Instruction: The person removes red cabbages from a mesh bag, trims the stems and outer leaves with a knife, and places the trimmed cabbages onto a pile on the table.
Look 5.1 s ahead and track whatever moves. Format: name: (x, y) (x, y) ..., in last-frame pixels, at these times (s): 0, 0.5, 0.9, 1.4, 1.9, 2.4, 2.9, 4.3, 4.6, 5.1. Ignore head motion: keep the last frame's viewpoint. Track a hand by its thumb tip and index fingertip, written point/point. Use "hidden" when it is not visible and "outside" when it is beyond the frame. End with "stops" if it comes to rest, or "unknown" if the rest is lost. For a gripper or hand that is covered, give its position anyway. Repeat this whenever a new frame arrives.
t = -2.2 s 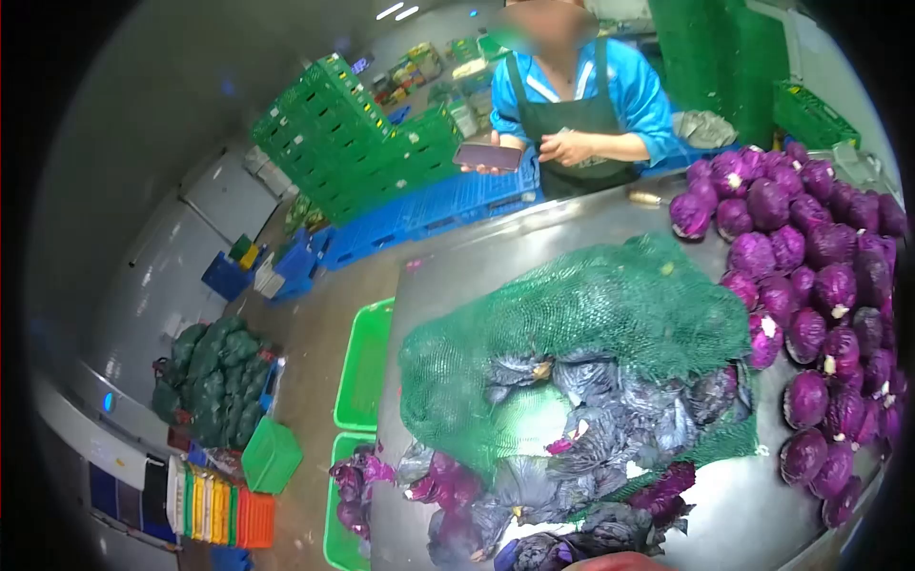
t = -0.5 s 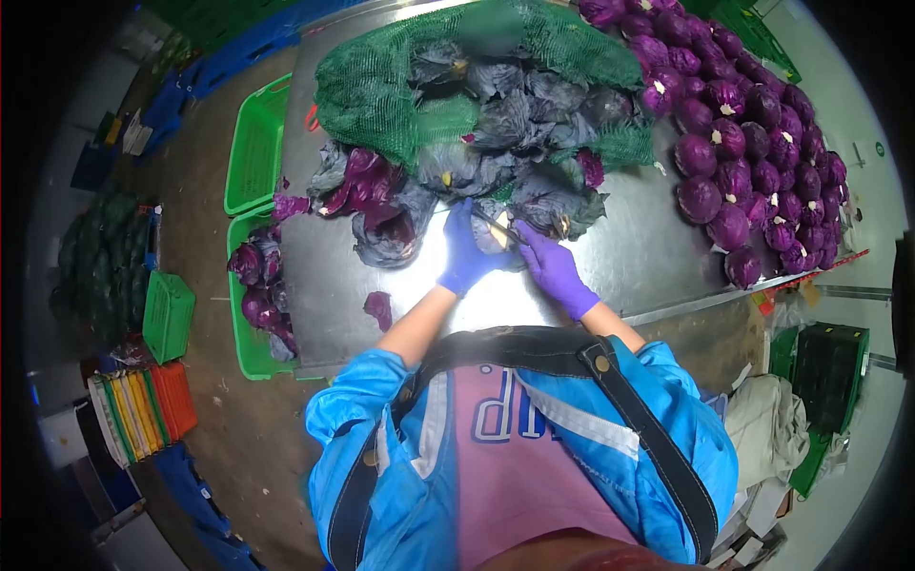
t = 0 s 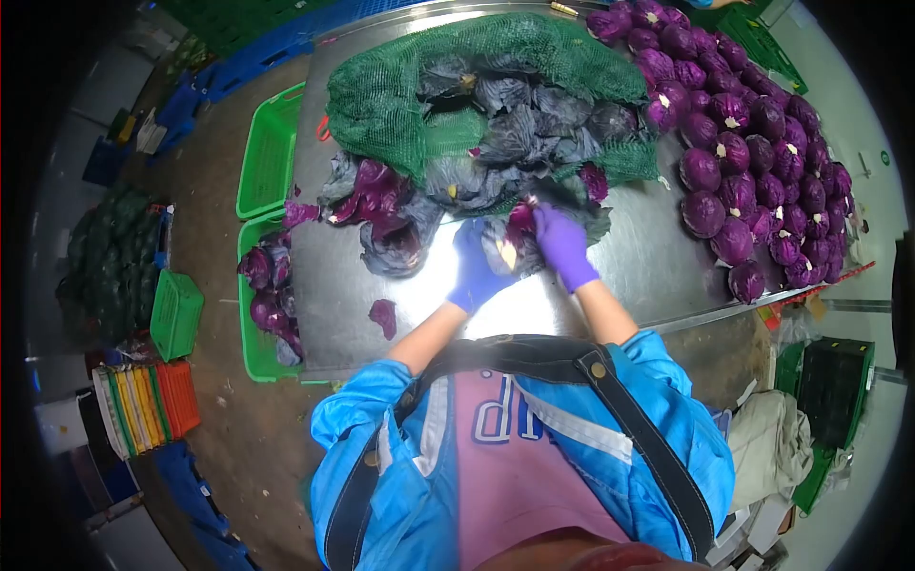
red cabbage: (506, 247) (484, 265) (499, 253) (510, 262) (502, 249) (490, 272) (500, 262) (479, 245) stops
knife with wooden handle: hidden hidden hidden hidden (499, 231) (526, 194) hidden (510, 229) (497, 231) (479, 221)
left hand: (524, 268)/(480, 221) (472, 292)/(461, 243) (518, 277)/(471, 227) (526, 286)/(488, 234) (517, 271)/(481, 220) (496, 301)/(461, 251) (501, 291)/(473, 234) (489, 278)/(459, 222) (502, 266)/(458, 205) (504, 258)/(483, 218)
right hand: (534, 219)/(533, 212) (540, 204)/(542, 196) (526, 249)/(522, 232) (543, 204)/(543, 186) (521, 247)/(519, 223) (538, 219)/(543, 199) (530, 245)/(533, 234) (510, 250)/(517, 234) (518, 250)/(516, 231) (502, 244)/(498, 218)

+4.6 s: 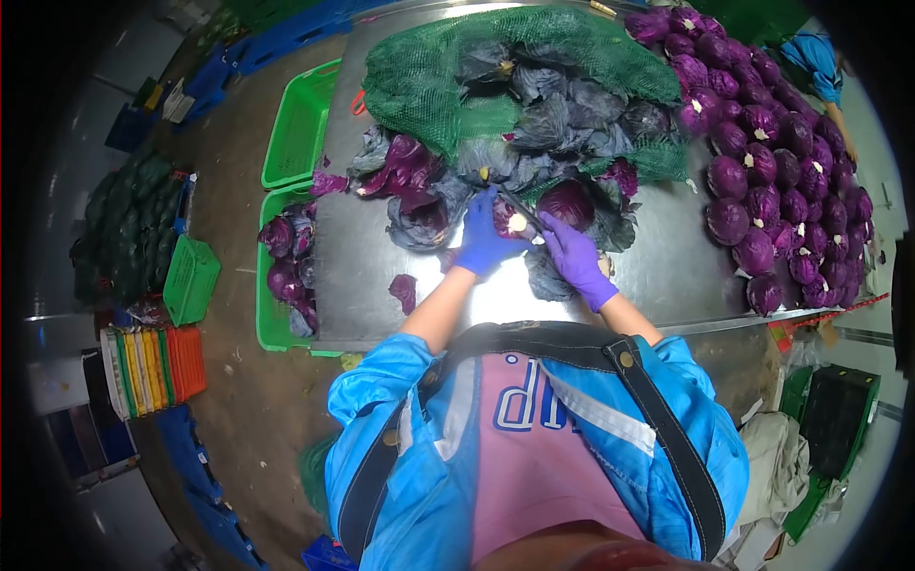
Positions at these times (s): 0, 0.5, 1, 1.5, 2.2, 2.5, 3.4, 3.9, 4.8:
red cabbage: (509, 218) (508, 220) (502, 245) (505, 235) (511, 241) (510, 250) (512, 266) stops
knife with wooden handle: (526, 214) (509, 203) (556, 183) (511, 218) hidden hidden (505, 233) hidden hidden
left hand: (528, 249)/(490, 186) (532, 241)/(513, 200) (513, 282)/(485, 218) (531, 254)/(509, 208) (528, 272)/(502, 209) (532, 291)/(505, 221) (529, 302)/(515, 229) (530, 296)/(519, 229) (517, 303)/(498, 237)
right hand: (545, 235)/(545, 216) (530, 228)/(528, 202) (563, 195)/(565, 187) (531, 241)/(528, 213) (567, 204)/(557, 205) (542, 226)/(549, 200) (517, 263)/(514, 232) (516, 250)/(527, 240) (524, 245)/(518, 247)

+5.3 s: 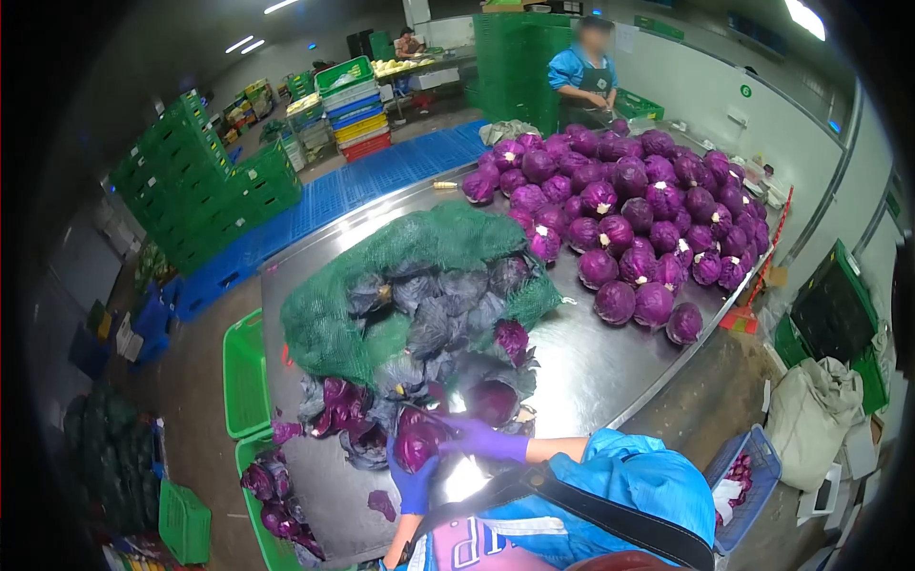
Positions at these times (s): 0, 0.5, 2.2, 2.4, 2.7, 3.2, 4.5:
red cabbage: (420, 441) (412, 428) (564, 329) (622, 298) (644, 271) stops
knife with wooden handle: hidden hidden (592, 336) (643, 322) (657, 299) (667, 294) (493, 331)
left hand: (438, 459)/(394, 436) (429, 444)/(380, 422) (471, 435)/(465, 393) (454, 447)/(451, 412) (456, 449)/(449, 417) (492, 448)/(489, 418) (438, 393)/(422, 357)
right hand: (442, 450)/(431, 420) (441, 426)/(435, 405) (600, 330)/(574, 325) (648, 313)/(626, 311) (662, 276)/(658, 280) (656, 284)/(657, 286) (487, 364)/(483, 354)

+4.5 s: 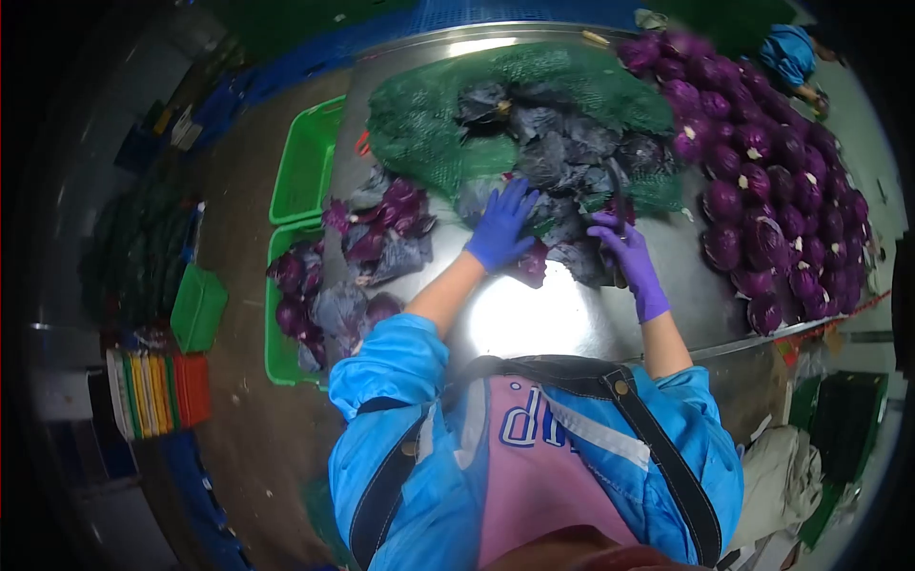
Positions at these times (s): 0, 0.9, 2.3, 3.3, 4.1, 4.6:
knife with wooden handle: (620, 203) (644, 107) (650, 273) (603, 258) (539, 265) (504, 279)
green mesh bag: (518, 111) (511, 108) (525, 135) (515, 146) stops
red cabbage: (643, 154) (643, 154) (643, 154) (555, 277) (485, 296) (478, 276)
bunch of loose cabbage leaves: (375, 250) (342, 262) (351, 288) stops
left hand: (529, 237)/(530, 192) (419, 237)/(411, 217) (505, 259)/(507, 225) (532, 289)/(515, 239) (504, 314)/(480, 268) (491, 289)/(445, 258)
right hand: (599, 233)/(597, 220) (646, 120)/(651, 105) (635, 287)/(634, 289) (580, 272)/(587, 248) (529, 279)/(532, 266) (525, 307)/(517, 284)

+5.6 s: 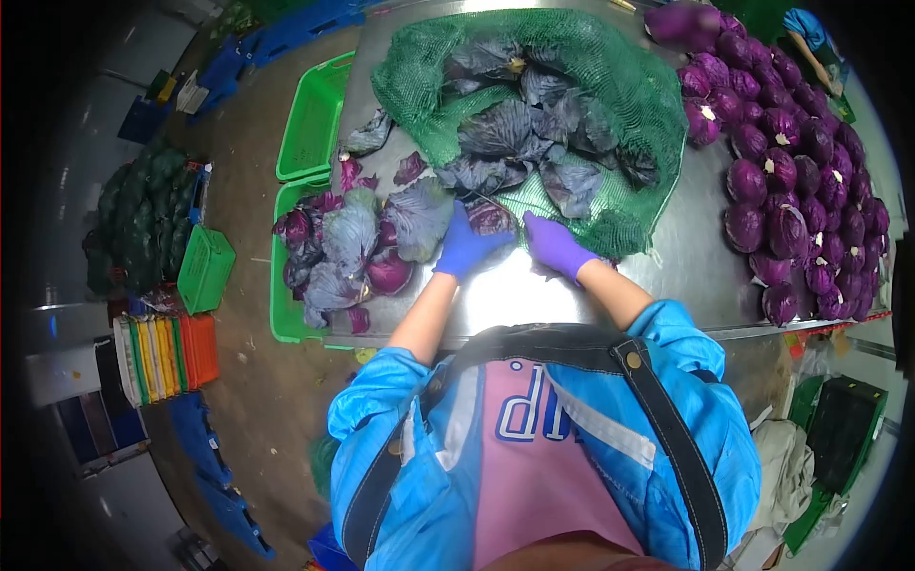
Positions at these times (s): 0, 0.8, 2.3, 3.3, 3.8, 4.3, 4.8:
knife with wooden handle: (520, 218) (507, 266) (517, 232) hidden hidden (542, 231) (508, 233)
red cabbage: (489, 223) (476, 277) (509, 256) (522, 242) (515, 259) (515, 251) (515, 238)
left hand: (513, 237)/(469, 198) (505, 304)/(454, 254) (524, 289)/(476, 232) (544, 272)/(512, 233) (501, 283)/(488, 244) (527, 270)/(498, 223) (538, 265)/(504, 218)
right hand: (529, 244)/(527, 223) (516, 279)/(510, 254) (531, 244)/(528, 226) (543, 227)/(547, 216) (539, 220)/(545, 206) (546, 246)/(549, 238) (538, 245)/(534, 213)

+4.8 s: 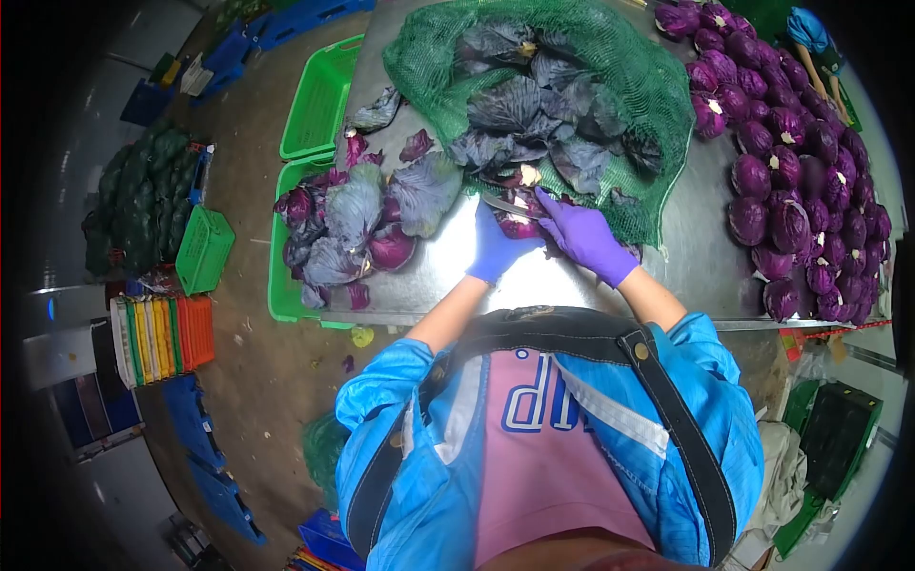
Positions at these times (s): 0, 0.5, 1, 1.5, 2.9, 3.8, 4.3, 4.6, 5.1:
knife with wooden handle: (515, 208) (516, 211) (517, 214) (563, 182) (523, 213) hidden hidden hidden hidden
red cabbage: (520, 216) (530, 226) (510, 217) (513, 220) (524, 213) (537, 207) (522, 238) (528, 240) (531, 225)
left hand: (544, 242)/(511, 195) (541, 253)/(510, 206) (539, 246)/(490, 196) (529, 242)/(480, 200) (545, 239)/(511, 191) (553, 238)/(512, 184) (536, 270)/(500, 212) (544, 268)/(510, 206) (547, 260)/(514, 199)
right hand: (545, 222)/(542, 190) (545, 181)/(548, 169) (539, 232)/(539, 203) (569, 200)/(558, 200) (547, 232)/(549, 197) (555, 205)/(561, 190) (550, 212)/(563, 176) (536, 233)/(546, 205) (555, 211)/(559, 199)

